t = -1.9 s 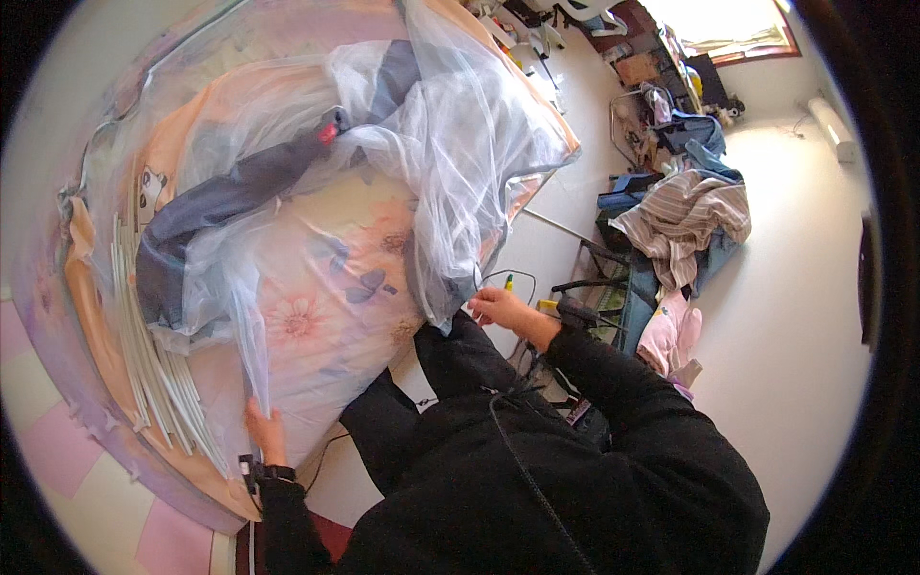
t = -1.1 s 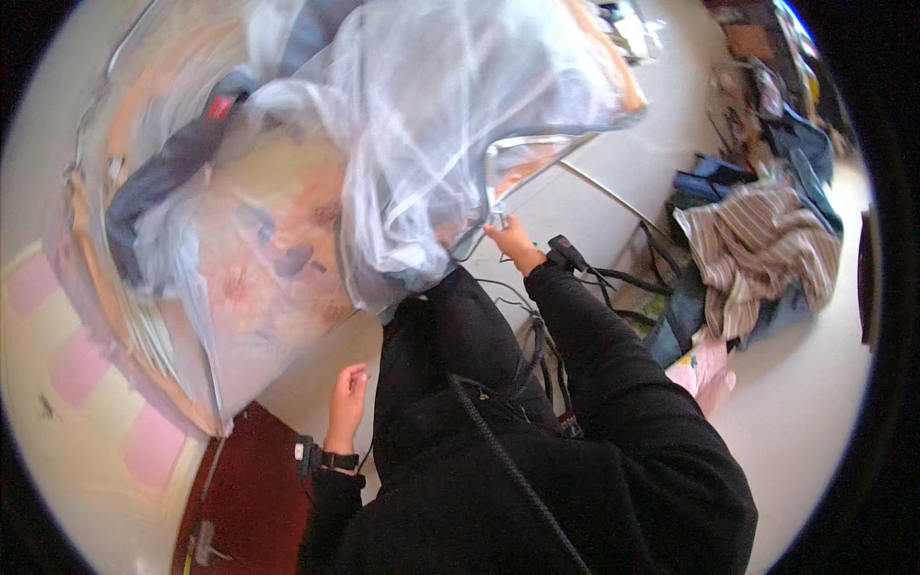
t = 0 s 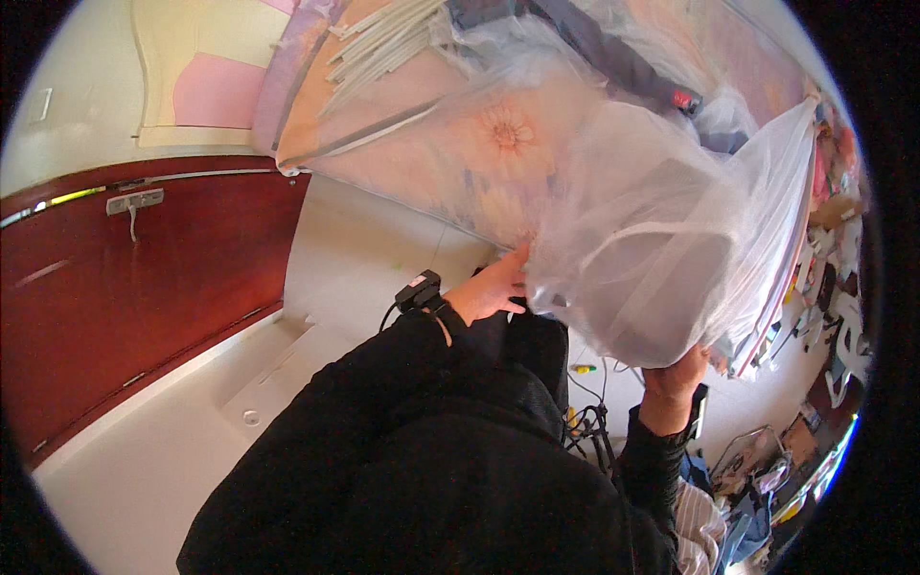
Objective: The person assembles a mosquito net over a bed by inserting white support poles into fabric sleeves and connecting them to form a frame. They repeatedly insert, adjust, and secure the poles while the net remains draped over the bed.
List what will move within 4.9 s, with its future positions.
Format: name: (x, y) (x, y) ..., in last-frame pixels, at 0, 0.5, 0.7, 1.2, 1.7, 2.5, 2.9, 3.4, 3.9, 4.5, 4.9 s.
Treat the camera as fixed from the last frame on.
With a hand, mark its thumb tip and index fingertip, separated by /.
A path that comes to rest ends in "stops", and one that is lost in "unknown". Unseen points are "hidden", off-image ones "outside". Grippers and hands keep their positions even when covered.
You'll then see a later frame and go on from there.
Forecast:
white mesh mosquito net with peach trim: (640, 201) (690, 220) (694, 221) (702, 189) (715, 192) (735, 203) (724, 203) (711, 203) (682, 184) (685, 200) (702, 198)
left hand: (526, 252)/(536, 264) (569, 268)/(581, 268) (536, 214)/(553, 219) (548, 204)/(559, 205) (630, 292)/(624, 281) (636, 292)/(627, 279) (595, 277)/(591, 256) (680, 274)/(693, 253) (645, 187)/(640, 168) (669, 251)/(676, 213) (697, 222)/(696, 201)
right hand: (681, 322)/(684, 289) (602, 315)/(589, 306) (619, 313)/(602, 309) (695, 349)/(687, 352) (714, 349)/(720, 350) (735, 389)/(724, 400) (757, 376)/(746, 389) (740, 383)/(730, 398) (733, 382)/(725, 394) (748, 382)/(744, 387) (756, 388)/(753, 385)

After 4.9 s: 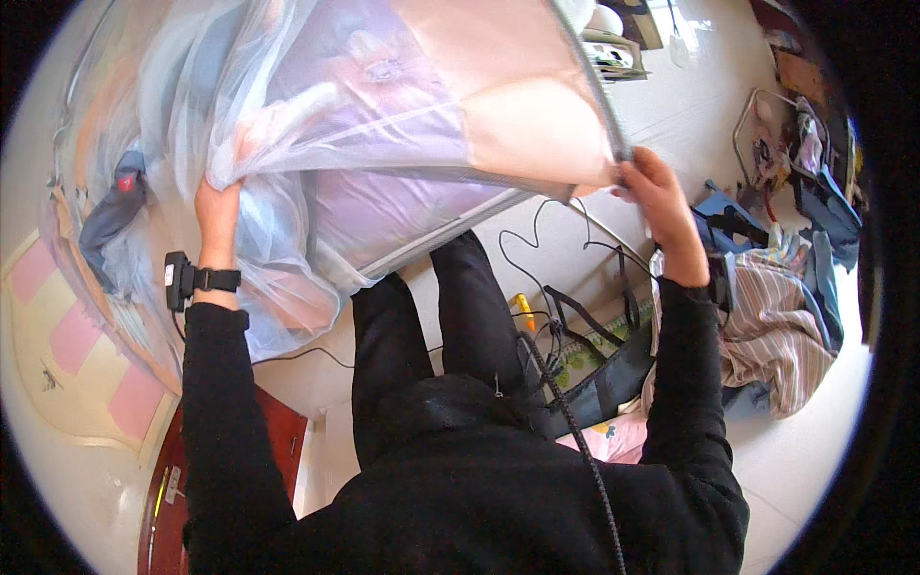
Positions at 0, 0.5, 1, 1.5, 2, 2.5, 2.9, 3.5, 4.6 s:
white mesh mosquito net with peach trim: (266, 115) (270, 131) (282, 142) (285, 161) (275, 166) (277, 177) (264, 202) (225, 236) (225, 236)
long white support pole: hidden hidden hidden (624, 166) (635, 159) (627, 153) (631, 133) hidden hidden
left hand: (253, 176)/(237, 161) (384, 287)/(375, 256) (435, 268)/(438, 263) (424, 233)/(432, 228) (403, 252)/(414, 248) (392, 256)/(400, 251) (406, 246)/(417, 241) (409, 365)/(418, 365) (255, 434)/(257, 427)
right hand: (619, 162)/(613, 160) (532, 168)/(528, 153) (597, 170)/(591, 166) (654, 144)/(643, 146) (693, 128)/(687, 135) (665, 132)/(666, 134) (650, 123)/(647, 121) (543, 180)/(543, 177) (203, 369)/(206, 361)

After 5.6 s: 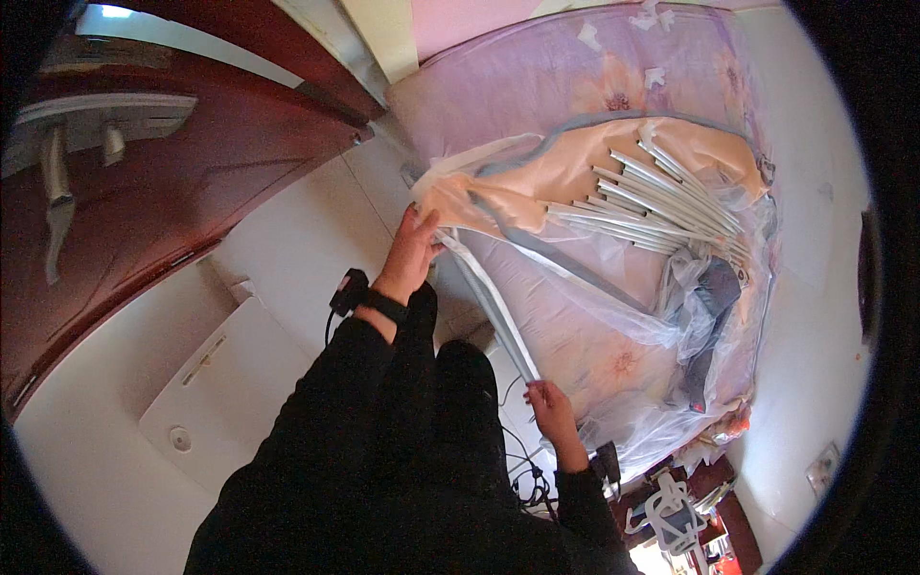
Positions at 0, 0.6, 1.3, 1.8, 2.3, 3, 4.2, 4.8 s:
white mesh mosquito net with peach trim: (640, 316) (657, 315) (652, 333) (655, 352) (645, 373) (644, 390) (635, 402) (636, 385)
long white support pole: (515, 345) (526, 274) (539, 291) (510, 278) (556, 377) (556, 414) (557, 421) (567, 427)
left hand: (428, 206)/(435, 201) (460, 144)/(479, 154) (505, 166)/(502, 179) (494, 205)/(490, 207) (506, 286)/(514, 271) (507, 320)/(510, 308) (495, 224)/(495, 215) (543, 390)/(543, 377)
right hand: (529, 389)/(529, 384) (525, 309)/(534, 311) (542, 326)/(542, 326) (518, 295)/(517, 297) (517, 335)/(516, 334) (531, 383)/(533, 378) (548, 410)/(549, 403) (553, 425)/(554, 428)

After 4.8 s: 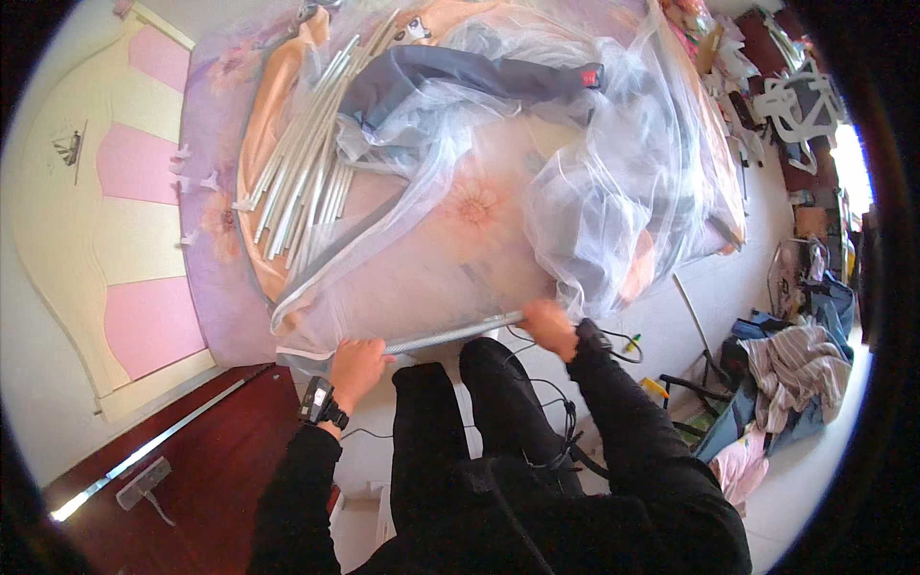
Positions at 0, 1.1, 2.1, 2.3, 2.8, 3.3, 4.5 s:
white mesh mosquito net with peach trim: (553, 172) (596, 175) (634, 175) (644, 170) (636, 161) (654, 152) (681, 158)
long white support pole: (510, 318) (554, 307) (695, 265) (697, 266) (701, 261) (700, 261) (755, 253)
left hand: (395, 358)/(376, 356) (387, 346)/(360, 339) (593, 318)/(589, 299) (600, 305)/(597, 293) (580, 305)/(581, 292) (587, 305)/(588, 291) (698, 263)/(696, 260)
right hand: (517, 326)/(528, 322) (559, 317)/(569, 314) (573, 306)/(572, 304) (586, 338)/(584, 334) (709, 258)/(697, 262) (695, 254)/(692, 255) (788, 248)/(785, 246)

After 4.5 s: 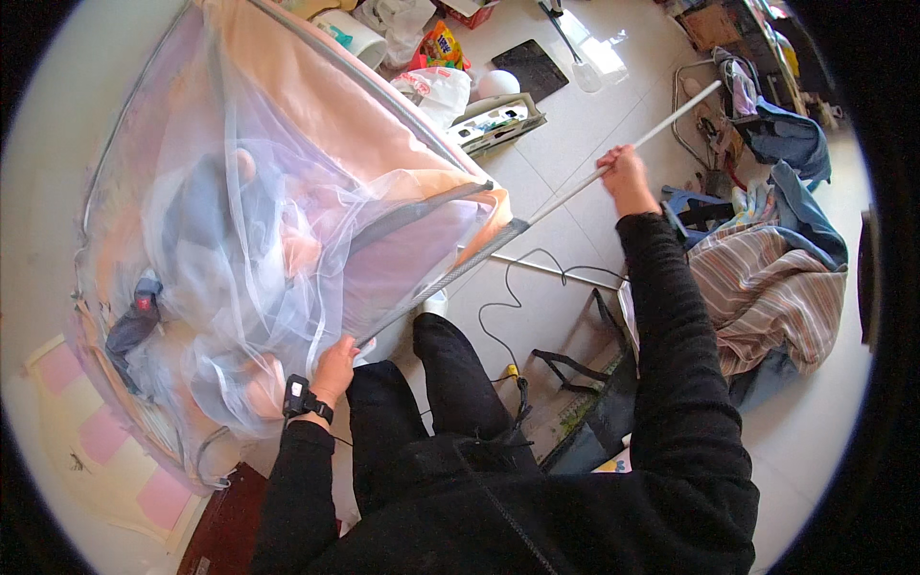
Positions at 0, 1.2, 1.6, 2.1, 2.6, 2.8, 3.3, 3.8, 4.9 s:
white mesh mosquito net with peach trim: (252, 259) (246, 277) (240, 273) (247, 271) (259, 264) (255, 270) (264, 262) (265, 267) (264, 270)
long white support pole: (496, 244) (491, 223) (484, 249) (484, 242) (499, 222) (485, 234) (514, 226) (564, 213) (803, 188)
left hand: (354, 351)/(348, 350) (448, 271)/(434, 274) (394, 309)/(382, 309) (355, 325)/(354, 312) (330, 345)/(325, 337) (354, 337)/(342, 333) (325, 347)/(319, 340) (313, 342)/(306, 336) (361, 359)/(354, 340)
right hand: (628, 143)/(617, 148) (494, 210)/(482, 218) (653, 135)/(642, 136) (544, 192)/(529, 208) (635, 126)/(624, 140) (546, 182)/(533, 192) (639, 141)/(629, 151) (684, 130)/(674, 134) unknown

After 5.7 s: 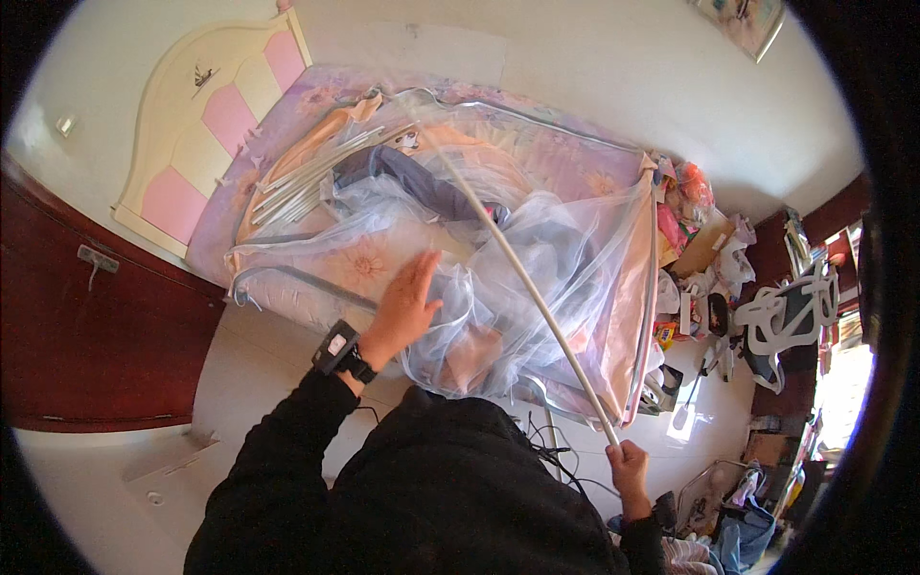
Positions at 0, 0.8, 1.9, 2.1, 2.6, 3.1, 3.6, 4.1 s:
long white support pole: (510, 259) (648, 336) (751, 384) (726, 370) (621, 288) (591, 266) (520, 363) (510, 350)
left hand: (443, 304)/(441, 257) (523, 239)/(528, 234) (614, 365)/(636, 336) (632, 355)/(631, 329) (528, 318)/(502, 317) (472, 334)/(460, 328) (366, 441)/(360, 437) (376, 476)/(372, 474)
right hand: (608, 448)/(618, 461) (672, 374)/(683, 377) unknown

